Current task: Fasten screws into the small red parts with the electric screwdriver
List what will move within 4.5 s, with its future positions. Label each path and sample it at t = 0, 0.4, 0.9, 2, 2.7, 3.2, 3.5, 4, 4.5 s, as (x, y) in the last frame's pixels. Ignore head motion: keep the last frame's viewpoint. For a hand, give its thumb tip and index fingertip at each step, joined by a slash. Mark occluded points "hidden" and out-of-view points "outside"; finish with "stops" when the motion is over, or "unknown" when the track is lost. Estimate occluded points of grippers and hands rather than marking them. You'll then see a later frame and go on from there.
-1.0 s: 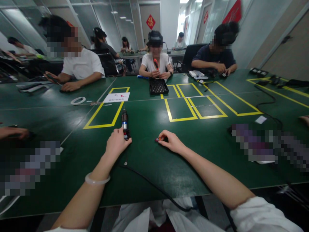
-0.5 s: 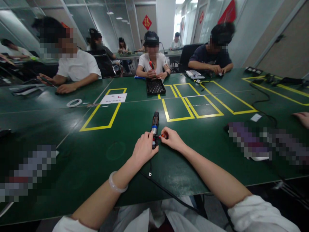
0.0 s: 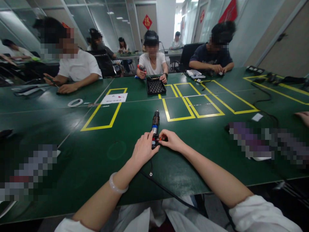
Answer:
black electric screwdriver with blue label: (155, 128) (156, 128) (154, 126) hidden (86, 128) stops
left hand: (158, 146)/(155, 132) (158, 146)/(155, 132) (153, 141)/(151, 128) unknown
right hand: (160, 141)/(160, 139) (162, 140)/(159, 139) (162, 142)/(154, 135) (159, 143)/(155, 140) (158, 143)/(156, 140) (157, 142)/(158, 139) (158, 141)/(158, 139) (158, 140)/(157, 137) (159, 141)/(157, 140)

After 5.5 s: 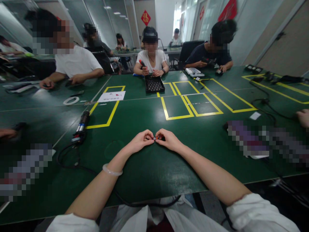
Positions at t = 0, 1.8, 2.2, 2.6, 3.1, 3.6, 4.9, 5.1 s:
black electric screwdriver with blue label: (81, 126) (80, 126) (95, 125) (136, 123) (151, 124) (153, 126) (104, 126) (86, 128)
small red part: (155, 139) (155, 139) (154, 140) (155, 138) (160, 133) (157, 135) hidden hidden
left hand: (154, 142)/(154, 138) (85, 140)/(82, 136) (102, 138)/(95, 132) (143, 139)/(137, 129) (156, 141)/(151, 128) (157, 142)/(153, 129) (106, 138)/(101, 130) (87, 138)/(82, 131)
right hand: (157, 141)/(156, 139) (155, 140)/(157, 139) (156, 141)/(156, 139) (156, 140)/(157, 138) (161, 135)/(161, 133) (159, 137)/(157, 135) (159, 138)/(155, 138) (159, 138)/(155, 138)

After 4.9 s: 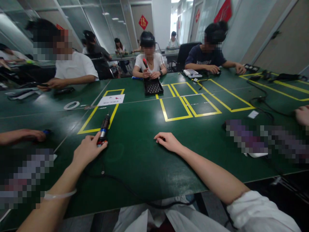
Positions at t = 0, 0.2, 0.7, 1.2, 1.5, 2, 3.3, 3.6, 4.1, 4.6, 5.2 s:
black electric screwdriver with blue label: (104, 130) (86, 132) (77, 133) (74, 133) stops
left hand: (107, 141)/(101, 133) (87, 142)/(82, 135) (81, 143)/(73, 143) (122, 131)/(121, 131) (153, 137)/(155, 135) (154, 143)/(156, 132) (154, 143)/(153, 139) (153, 143)/(153, 140) (153, 142)/(153, 140) (156, 143)/(156, 140) (153, 140)/(154, 140)

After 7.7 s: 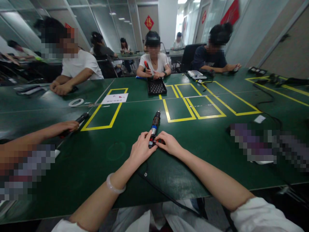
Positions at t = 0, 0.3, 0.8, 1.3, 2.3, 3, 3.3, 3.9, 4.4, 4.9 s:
black electric screwdriver with blue label: (154, 129) (154, 129) (152, 127) (110, 127) (79, 130) stops
left hand: (155, 145)/(153, 131) (156, 144)/(154, 130) (153, 141)/(151, 129) (111, 137)/(106, 129) (110, 127)/(108, 127) (154, 135)/(157, 138) (157, 140)/(157, 142) (156, 142)/(156, 140) (156, 143)/(155, 139) (137, 130)/(138, 127)

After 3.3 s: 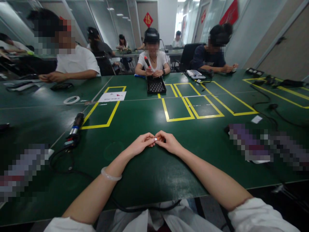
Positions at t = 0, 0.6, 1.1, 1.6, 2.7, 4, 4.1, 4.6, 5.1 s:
black electric screwdriver with blue label: (75, 129) (75, 129) (75, 129) (75, 129) (88, 127) (154, 127) (154, 126) (153, 125) (126, 126)
left hand: (156, 139)/(156, 141) (155, 141)/(155, 140) (155, 142)/(154, 139) (135, 130)/(136, 126) (96, 139)/(87, 134) (158, 144)/(154, 129) (158, 144)/(154, 129) (154, 139)/(150, 127) (126, 138)/(121, 127)
right hand: (156, 142)/(155, 140) (156, 141)/(156, 140) (157, 142)/(156, 139) (157, 142)/(156, 139) (156, 143)/(156, 141) (159, 137)/(159, 137) (159, 137)/(159, 138) (157, 142)/(153, 139) (156, 144)/(153, 143)

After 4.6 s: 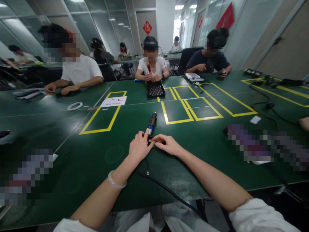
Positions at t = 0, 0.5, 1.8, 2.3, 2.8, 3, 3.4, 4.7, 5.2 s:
black electric screwdriver with blue label: (151, 128) (125, 130) (78, 134) stops
left hand: (153, 141)/(149, 130) (126, 142)/(121, 131) (124, 131)/(123, 131) (154, 139)/(158, 135) (155, 140)/(155, 142) (155, 140)/(155, 142) (155, 139)/(155, 142) (155, 145)/(154, 140) (154, 144)/(155, 141)

